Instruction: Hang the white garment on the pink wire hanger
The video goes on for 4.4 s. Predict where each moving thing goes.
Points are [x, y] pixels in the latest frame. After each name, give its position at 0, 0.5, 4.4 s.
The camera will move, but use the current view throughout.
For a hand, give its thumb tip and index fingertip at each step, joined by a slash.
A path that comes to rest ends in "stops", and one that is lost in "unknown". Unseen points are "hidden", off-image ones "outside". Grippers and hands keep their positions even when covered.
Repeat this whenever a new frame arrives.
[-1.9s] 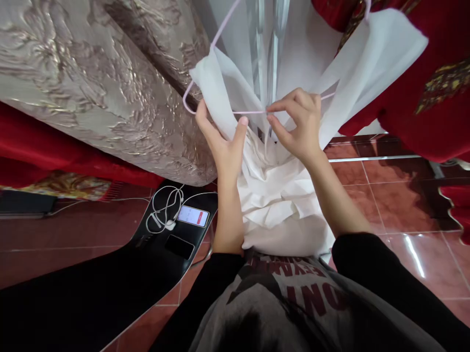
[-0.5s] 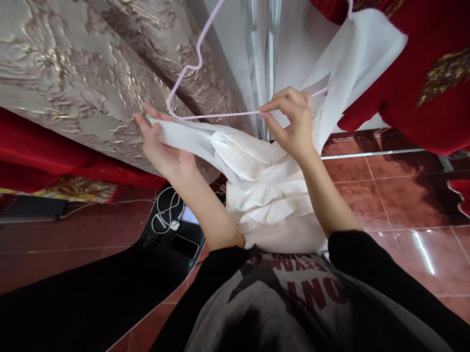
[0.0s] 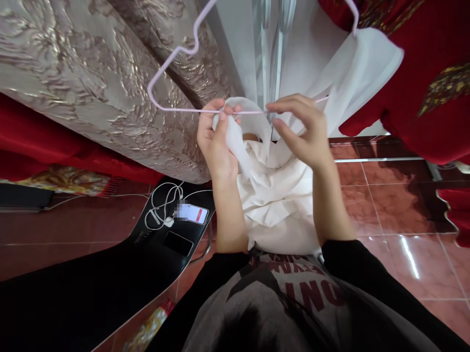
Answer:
pink wire hanger: [258, 112] [259, 110] [290, 103]
white garment: [278, 181] [278, 181] [287, 183]
left hand: [226, 103]/[223, 105] [222, 106]/[220, 103] [216, 57]/[232, 60]
right hand: [275, 120]/[267, 109] [312, 121]/[319, 108] unknown

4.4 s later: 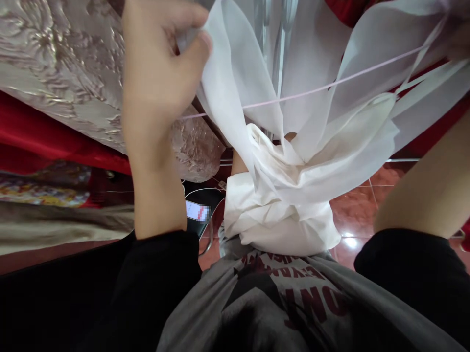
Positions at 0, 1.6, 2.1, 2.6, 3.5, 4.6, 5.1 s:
pink wire hanger: [286, 98] [258, 105] [262, 105] [259, 107] [255, 102] [264, 106] [274, 102]
white garment: [285, 181] hidden [277, 176] [273, 179] [279, 177] stops

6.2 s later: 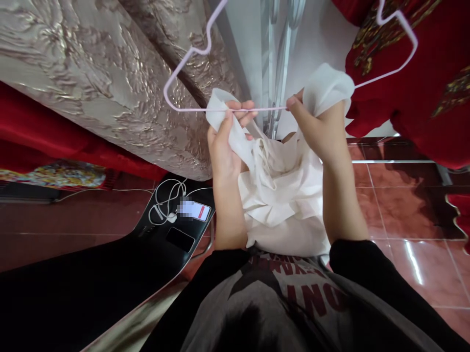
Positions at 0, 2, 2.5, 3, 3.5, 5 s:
pink wire hanger: [283, 109] [283, 95] [293, 96] [278, 92] [271, 108] [262, 108]
left hand: [227, 110]/[237, 110] [213, 62]/[202, 73] [219, 70]/[210, 75] [232, 96]/[213, 39] [247, 114]/[215, 87] [226, 103]/[233, 107]
right hand: [292, 97]/[293, 110] [377, 44]/[384, 46] unknown

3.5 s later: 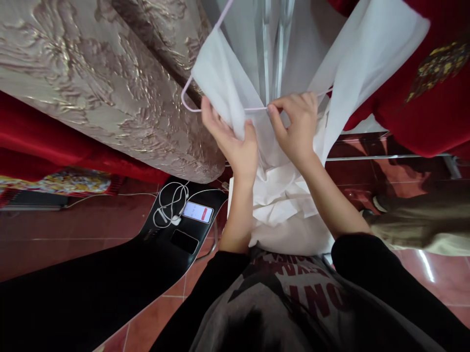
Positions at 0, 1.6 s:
pink wire hanger: [268, 108] [258, 108]
left hand: [244, 115]/[211, 89] [222, 105]/[229, 109]
right hand: [271, 104]/[270, 114] [290, 114]/[288, 105]

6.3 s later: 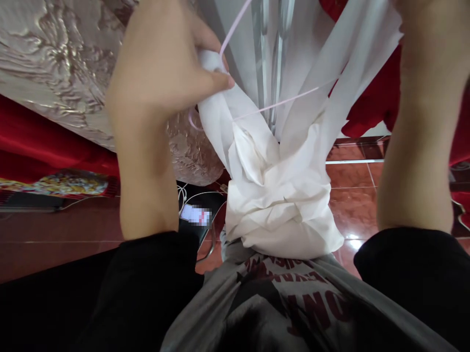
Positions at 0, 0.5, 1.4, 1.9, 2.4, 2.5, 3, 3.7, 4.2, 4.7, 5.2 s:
pink wire hanger: [288, 101] [288, 103] [290, 107] [264, 109] [262, 114] [260, 113] [262, 112] [272, 112] [278, 112] [281, 110] [305, 106]
white garment: [281, 181] [279, 185] [278, 189] [277, 188] [276, 191] [276, 190] [278, 188] [282, 186] [284, 183] [280, 188] [279, 187]
left hand: [234, 81]/[223, 65] [211, 102]/[214, 43] [195, 118]/[186, 96] [217, 102]/[229, 112] [220, 108]/[229, 114] [219, 108]/[228, 115] [221, 109]/[228, 112] [224, 109]/[232, 114] [225, 108]/[231, 115] [234, 107]/[239, 120] [194, 126]/[174, 106]

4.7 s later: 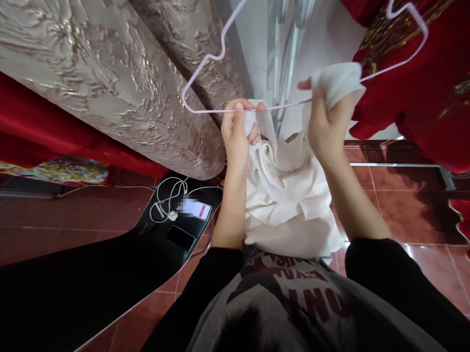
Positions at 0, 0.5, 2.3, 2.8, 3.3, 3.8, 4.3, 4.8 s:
pink wire hanger: [294, 104] [318, 101] [311, 94] [307, 89] [301, 99] [309, 104] [300, 108] [300, 108]
left hand: [245, 98]/[249, 113] [202, 116]/[182, 93] [213, 48]/[237, 43] [218, 50]/[239, 42] [236, 39]/[222, 23] [261, 107]/[233, 60] [239, 100]/[242, 91] [257, 98]/[241, 82]
right hand: [317, 88]/[303, 91] [321, 93]/[320, 89] unknown

